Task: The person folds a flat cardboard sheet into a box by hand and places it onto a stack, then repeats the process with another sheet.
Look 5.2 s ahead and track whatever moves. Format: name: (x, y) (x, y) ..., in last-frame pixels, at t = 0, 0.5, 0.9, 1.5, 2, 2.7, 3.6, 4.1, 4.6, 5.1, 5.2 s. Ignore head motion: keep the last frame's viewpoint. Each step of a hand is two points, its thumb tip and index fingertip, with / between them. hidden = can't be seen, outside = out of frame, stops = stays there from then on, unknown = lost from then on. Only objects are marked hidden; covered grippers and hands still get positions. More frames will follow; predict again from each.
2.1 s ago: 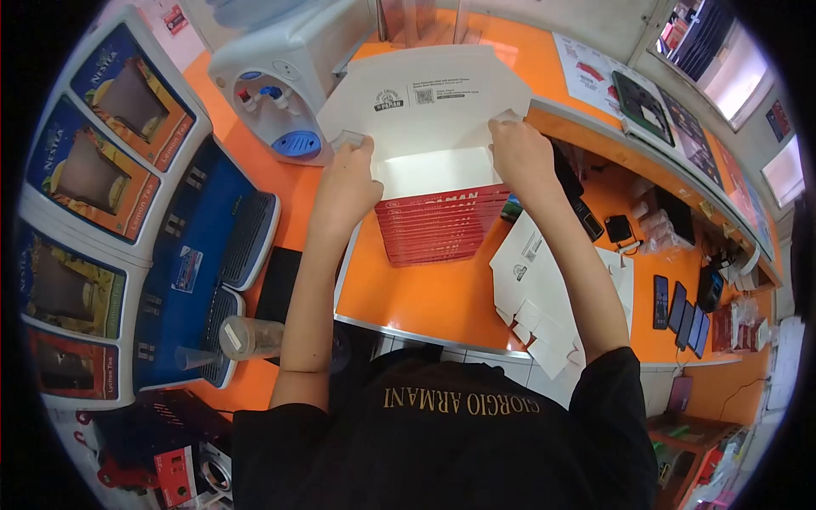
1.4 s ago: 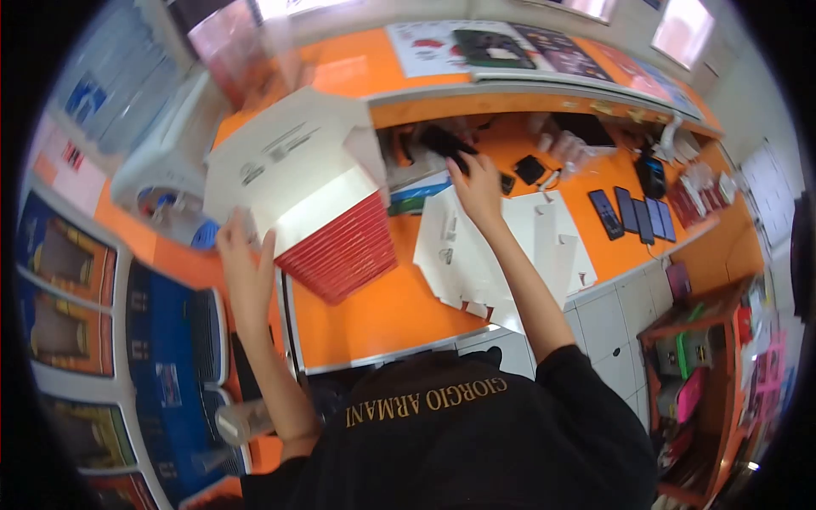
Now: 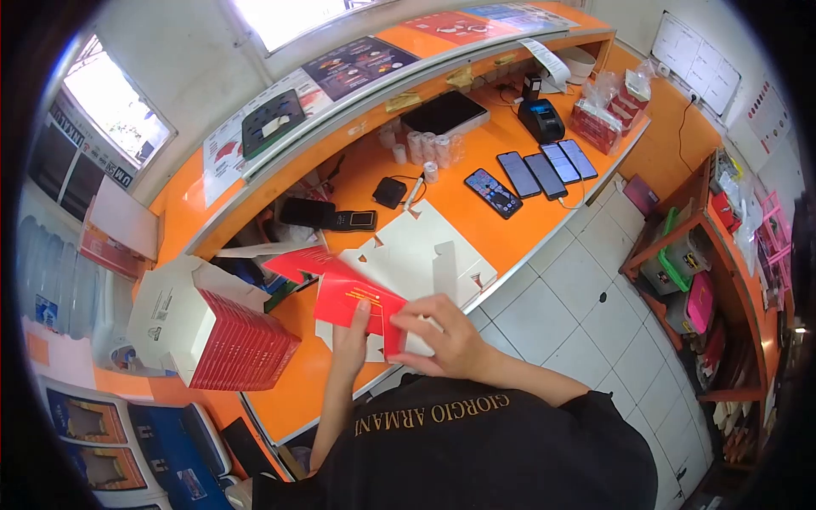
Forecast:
red and white cardboard food box: (347, 287) (381, 271) (409, 266) (457, 297) (457, 304) (477, 266) (454, 283) (457, 253) (480, 274) (454, 294) (447, 293)
left hand: (359, 298)/(363, 284) (434, 296)/(432, 276) (455, 295)/(451, 267) (437, 312)/(448, 295) (440, 307)/(447, 298) (435, 281)/(426, 265) (449, 257)/(456, 247) (485, 275)/(483, 249) (475, 308)/(477, 295) (446, 328)/(453, 318) (440, 329)/(447, 319)
right hand: (397, 351)/(393, 327) (467, 313)/(468, 297) (492, 284)/(486, 270) (482, 272)/(481, 245) (471, 286)/(469, 269) (551, 225)/(545, 227) (483, 311)/(495, 278) (501, 287)/(508, 268) (525, 261)/(519, 245) (486, 308)/(489, 298) (479, 312)/(482, 304)

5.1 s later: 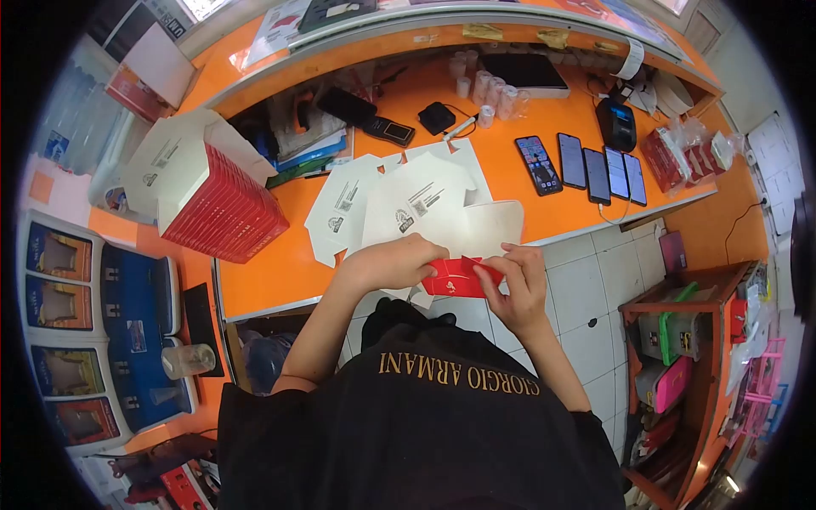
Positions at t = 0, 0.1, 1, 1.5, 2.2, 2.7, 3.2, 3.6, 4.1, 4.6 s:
red and white cardboard food box: (453, 238) (443, 234) (224, 211) (134, 207) (160, 182) (161, 183) (173, 187) (172, 190) (173, 175) (173, 175)
red and white cardboard food box: (357, 204) (357, 204) (357, 204) (357, 204) (357, 204) (357, 204) (357, 204) (357, 204) (381, 217) (265, 227)
left hand: (428, 269)/(441, 262) (421, 267)/(433, 261) (244, 276)/(189, 215) (148, 252)/(121, 210) (157, 217)/(158, 197) (153, 216)/(153, 194) (162, 221)/(153, 200) (165, 222)/(156, 199) (191, 270)/(180, 244) (249, 301)/(255, 278)
right hand: (477, 267)/(484, 258) (468, 268)/(474, 261) (269, 262)/(296, 178) (167, 216)/(189, 170) (178, 147)/(189, 140) (190, 153)/(197, 143) (209, 138)/(210, 136) (201, 148)/(206, 143) (424, 213)/(478, 211) (351, 188)/(349, 172)

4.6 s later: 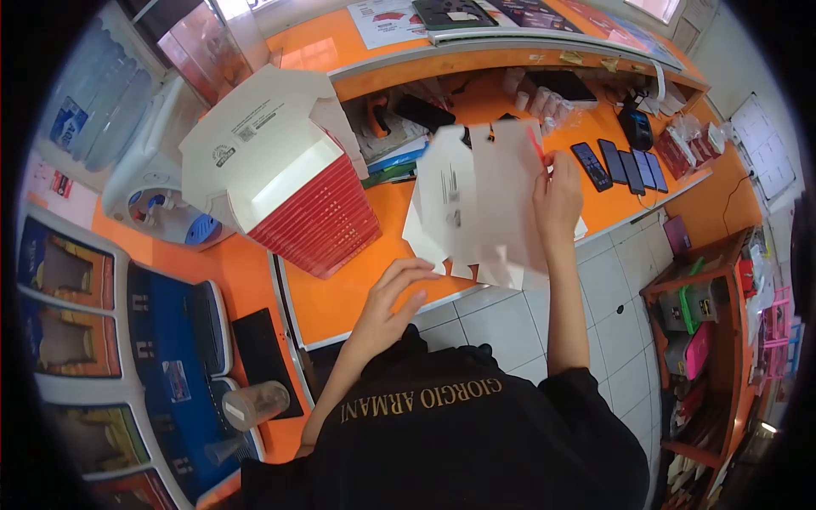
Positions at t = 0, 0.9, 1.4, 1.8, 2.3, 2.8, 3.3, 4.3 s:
red and white cardboard food box: (485, 204) (489, 244) (535, 259) (563, 344) (568, 354) (593, 286) (571, 277) (555, 268)
left hand: (430, 299)/(434, 271) (591, 322)/(595, 300) (600, 332)/(606, 297) (591, 376)/(594, 343) (592, 374)/(593, 369) (589, 308)/(558, 259) (585, 289)/(582, 280) (617, 311)/(620, 285)
right hand: (540, 175)/(543, 160) (607, 335)/(619, 318) (633, 330)/(633, 315) (627, 327)/(626, 305) (625, 347)/(627, 333) (675, 313)/(683, 292) (610, 338)/(622, 308) (630, 327)/(643, 319)

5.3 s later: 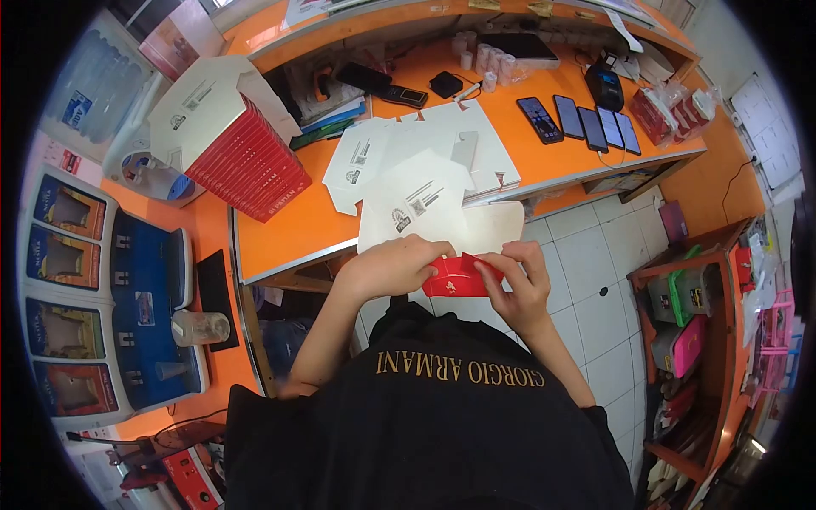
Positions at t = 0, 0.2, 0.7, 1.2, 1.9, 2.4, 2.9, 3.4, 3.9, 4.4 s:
red and white cardboard food box: (446, 236) (444, 231) (457, 193) (289, 144) (172, 112) (172, 118) (176, 115) (177, 117) (179, 121) (183, 123)
left hand: (429, 270)/(445, 256) (426, 265)/(442, 251) (455, 246)/(392, 166) (285, 235)/(253, 174) (178, 144)/(170, 131) (181, 163)/(172, 142) (172, 163)/(165, 137) (172, 159)/(167, 140) (176, 164)/(172, 146) (179, 164)/(174, 146)
right hand: (481, 263)/(486, 254) (461, 275)/(460, 268) (420, 249)/(423, 234) (363, 208)/(398, 130) (203, 75)/(217, 65) (211, 88)/(221, 70) (241, 92)/(234, 87) (234, 87)/(230, 77) (238, 86)/(233, 81) (239, 94)/(237, 92)

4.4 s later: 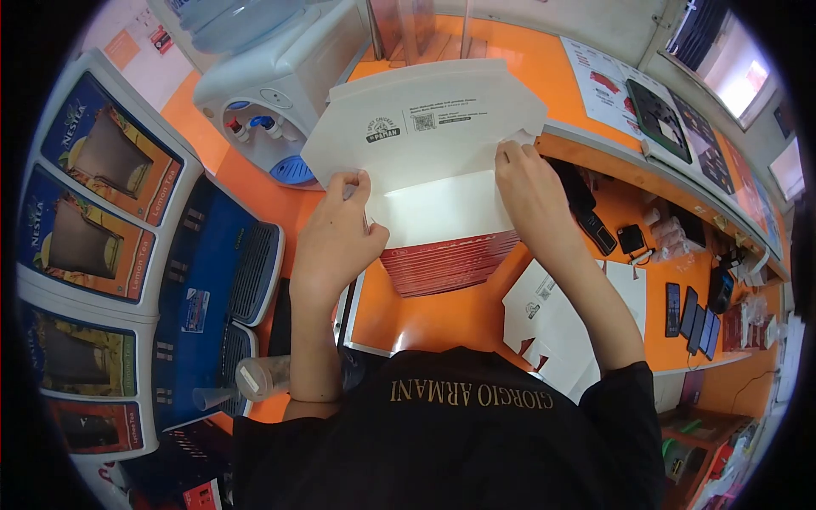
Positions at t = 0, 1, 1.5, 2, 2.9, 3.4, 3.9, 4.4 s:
red and white cardboard food box: (436, 182) (496, 189) stops
red and white cardboard food box: (556, 325) (566, 316) (592, 335) (581, 320) (586, 377) (596, 386) (628, 385) (643, 397)
left hand: (372, 222)/(363, 172) (519, 307)/(522, 286) (567, 375)/(572, 356) (567, 383)/(571, 355) (600, 355)/(592, 340) (602, 393)/(601, 376) (644, 431)/(653, 417) (645, 442)/(661, 418)
right hand: (512, 173)/(508, 166) (597, 319)/(634, 325) (642, 329)/(654, 318) (612, 330)/(639, 323) (594, 434)/(599, 429) (586, 471)/(608, 460) (645, 451)/(661, 450) (651, 453)/(661, 446)

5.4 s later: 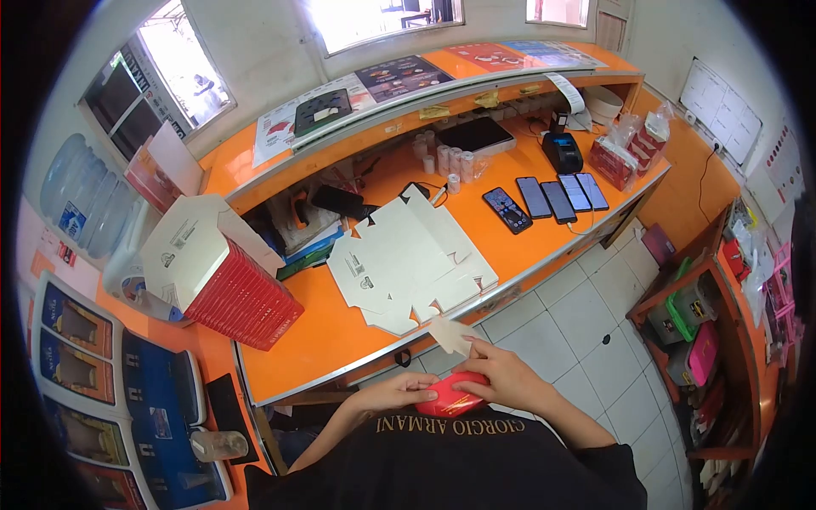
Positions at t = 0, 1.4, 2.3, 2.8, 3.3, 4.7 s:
red and white cardboard food box: (453, 385) (423, 318) (426, 283) (434, 336) (435, 323) (406, 287)
left hand: (438, 390)/(451, 390) (430, 306)/(441, 299) (448, 334)/(448, 306) (426, 361)/(441, 350) (425, 365)/(432, 357) (373, 382)/(336, 281)
right hand: (463, 385)/(460, 369) (438, 357)/(456, 325) (464, 332)/(471, 321) (454, 364)/(457, 350) (452, 369)/(450, 363) (474, 346)/(488, 253)

